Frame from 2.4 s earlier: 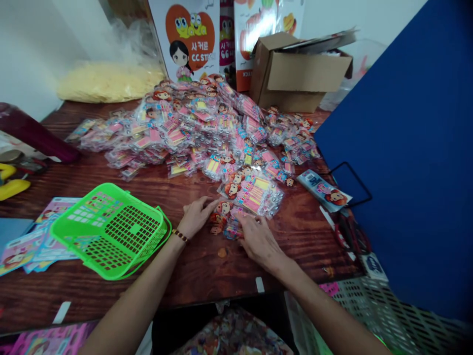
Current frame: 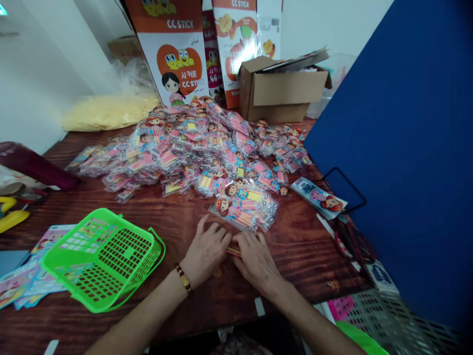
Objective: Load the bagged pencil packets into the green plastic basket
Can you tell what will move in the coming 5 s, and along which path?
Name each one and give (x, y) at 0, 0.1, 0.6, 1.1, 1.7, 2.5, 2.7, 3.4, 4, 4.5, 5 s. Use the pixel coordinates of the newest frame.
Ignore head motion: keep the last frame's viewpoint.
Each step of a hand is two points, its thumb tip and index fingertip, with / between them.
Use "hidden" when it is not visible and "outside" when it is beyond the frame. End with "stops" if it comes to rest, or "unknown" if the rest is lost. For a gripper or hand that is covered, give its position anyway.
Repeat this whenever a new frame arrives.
left hand: (226, 246)/(229, 238) (224, 247)/(227, 243) (222, 249)/(225, 244) (222, 246)/(224, 243) (223, 247)/(226, 241) (223, 248)/(226, 244) (225, 246)/(228, 241) (223, 246)/(227, 239) (224, 249)/(229, 237) (226, 253)/(233, 236) (226, 257)/(233, 240)
right hand: (235, 251)/(234, 244) (237, 237)/(239, 231) (248, 224)/(248, 213) (244, 228)/(249, 227) (236, 234)/(238, 234) (250, 209)/(249, 208) (234, 233)/(233, 234) (239, 232)/(238, 230) (247, 214)/(248, 214) (260, 204)/(261, 196) (246, 225)/(244, 227)

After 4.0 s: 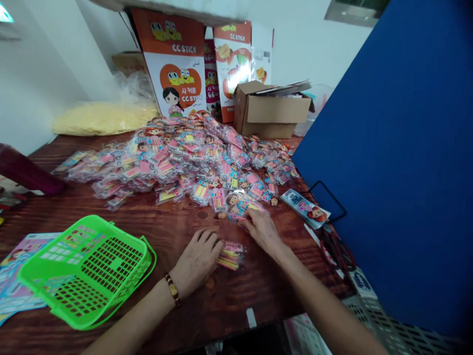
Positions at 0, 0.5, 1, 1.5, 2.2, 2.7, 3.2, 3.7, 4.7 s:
left hand: (217, 257)/(223, 246) (219, 262)/(226, 244) (219, 266)/(226, 248) (218, 265)/(225, 246) (220, 265)/(226, 245) (219, 274)/(225, 249) stops
right hand: (241, 223)/(241, 222) (253, 213)/(254, 206) (239, 233)/(237, 235) (239, 231)/(238, 231) (257, 215)/(256, 210) (233, 240)/(232, 246) (251, 225)/(252, 217) (243, 227)/(245, 226) (247, 227)/(251, 218)

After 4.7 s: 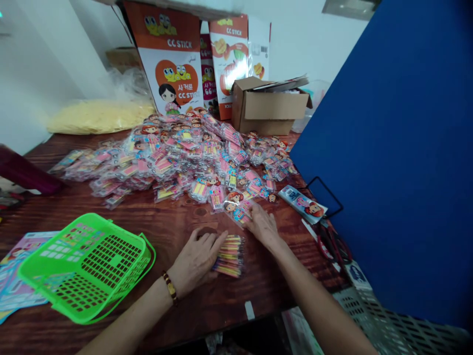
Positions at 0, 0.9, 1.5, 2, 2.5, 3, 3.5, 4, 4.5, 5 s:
bagged pencil packet with cartoon girl: hidden hidden (210, 216) (210, 216) (215, 215) (220, 215) (229, 220) (224, 219) (222, 232) hidden
right hand: (246, 223)/(250, 214) (250, 212)/(254, 207) (243, 214)/(244, 211) (233, 226)/(229, 226) unknown

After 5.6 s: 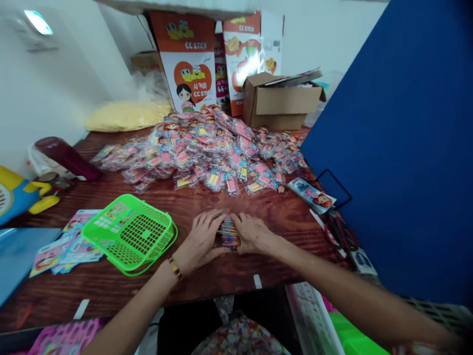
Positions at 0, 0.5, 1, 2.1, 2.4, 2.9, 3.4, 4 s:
green plastic basket: (129, 233) (140, 228) (166, 238) (169, 228) (158, 232) (146, 232) (128, 232) (128, 232)
stack of bagged pencil packets: (227, 232) (224, 229) (140, 232) (153, 234) (139, 232) stops
left hand: (227, 249)/(226, 219) (80, 237)/(76, 232) (109, 253)/(110, 242) (117, 252)/(120, 244) (107, 253)/(109, 248) unknown
right hand: (236, 249)/(231, 217) (234, 240)/(231, 213) (147, 243)/(159, 225) (172, 233)/(164, 223) (179, 205)/(177, 199) (209, 186)/(213, 171) (223, 201)/(224, 185) (245, 219)/(241, 203)

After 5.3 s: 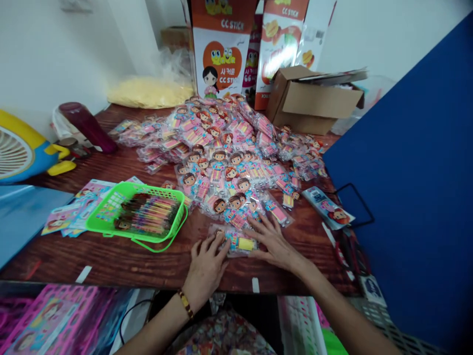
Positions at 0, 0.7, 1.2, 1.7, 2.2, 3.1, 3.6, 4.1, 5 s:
small stack of bagged pencil packets: (235, 242) (236, 279) (232, 252) (242, 252) (237, 260) (239, 219) (233, 224) (230, 221) (232, 225)
left hand: (222, 259)/(232, 241) (214, 242)/(215, 237) (215, 253)/(218, 257) (221, 247)/(225, 248) (217, 253)/(220, 253) (208, 224)/(208, 212) (211, 229)/(212, 217) (212, 230)/(213, 218) (210, 233)/(212, 222)
right hand: (249, 251)/(243, 230) (250, 275)/(250, 274) (247, 261)/(245, 256) (262, 250)/(250, 234) (258, 256)/(252, 251) (243, 235)/(247, 220) (242, 238)/(242, 228) (239, 240)/(239, 231) (236, 241)/(248, 221)

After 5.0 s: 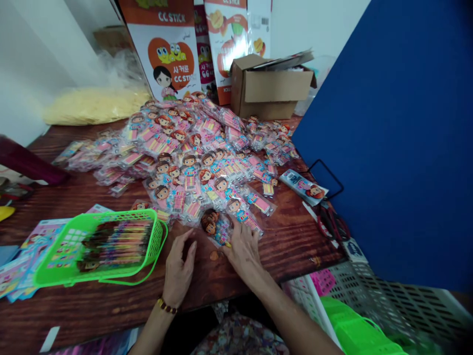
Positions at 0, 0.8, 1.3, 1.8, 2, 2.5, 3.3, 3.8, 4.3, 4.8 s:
small stack of bagged pencil packets: (218, 229) (224, 237) (222, 252) (219, 249) (220, 252) (219, 250) (221, 250) (219, 250) (221, 255) (223, 260)
bagged pencil packet with cartoon child: hidden hidden hidden hidden hidden (255, 195) (253, 208) (271, 229) (268, 224) (221, 243)
left hand: (195, 244)/(195, 232) (204, 256)/(202, 235) (214, 261)/(217, 241) (214, 259)/(215, 246) (214, 260)/(214, 251) (214, 258)/(215, 249) (213, 258)/(216, 248) (213, 258)/(214, 250) (214, 263)/(216, 252) (220, 264)/(218, 254)
right hand: (225, 243)/(232, 220) (235, 246)/(235, 235) (256, 236)/(249, 226) (241, 210)/(237, 207) (233, 198)/(239, 191) (256, 201)/(262, 196) (256, 216)/(260, 214) (275, 236)/(275, 231) (273, 232)/(281, 227) (224, 246)/(217, 241)

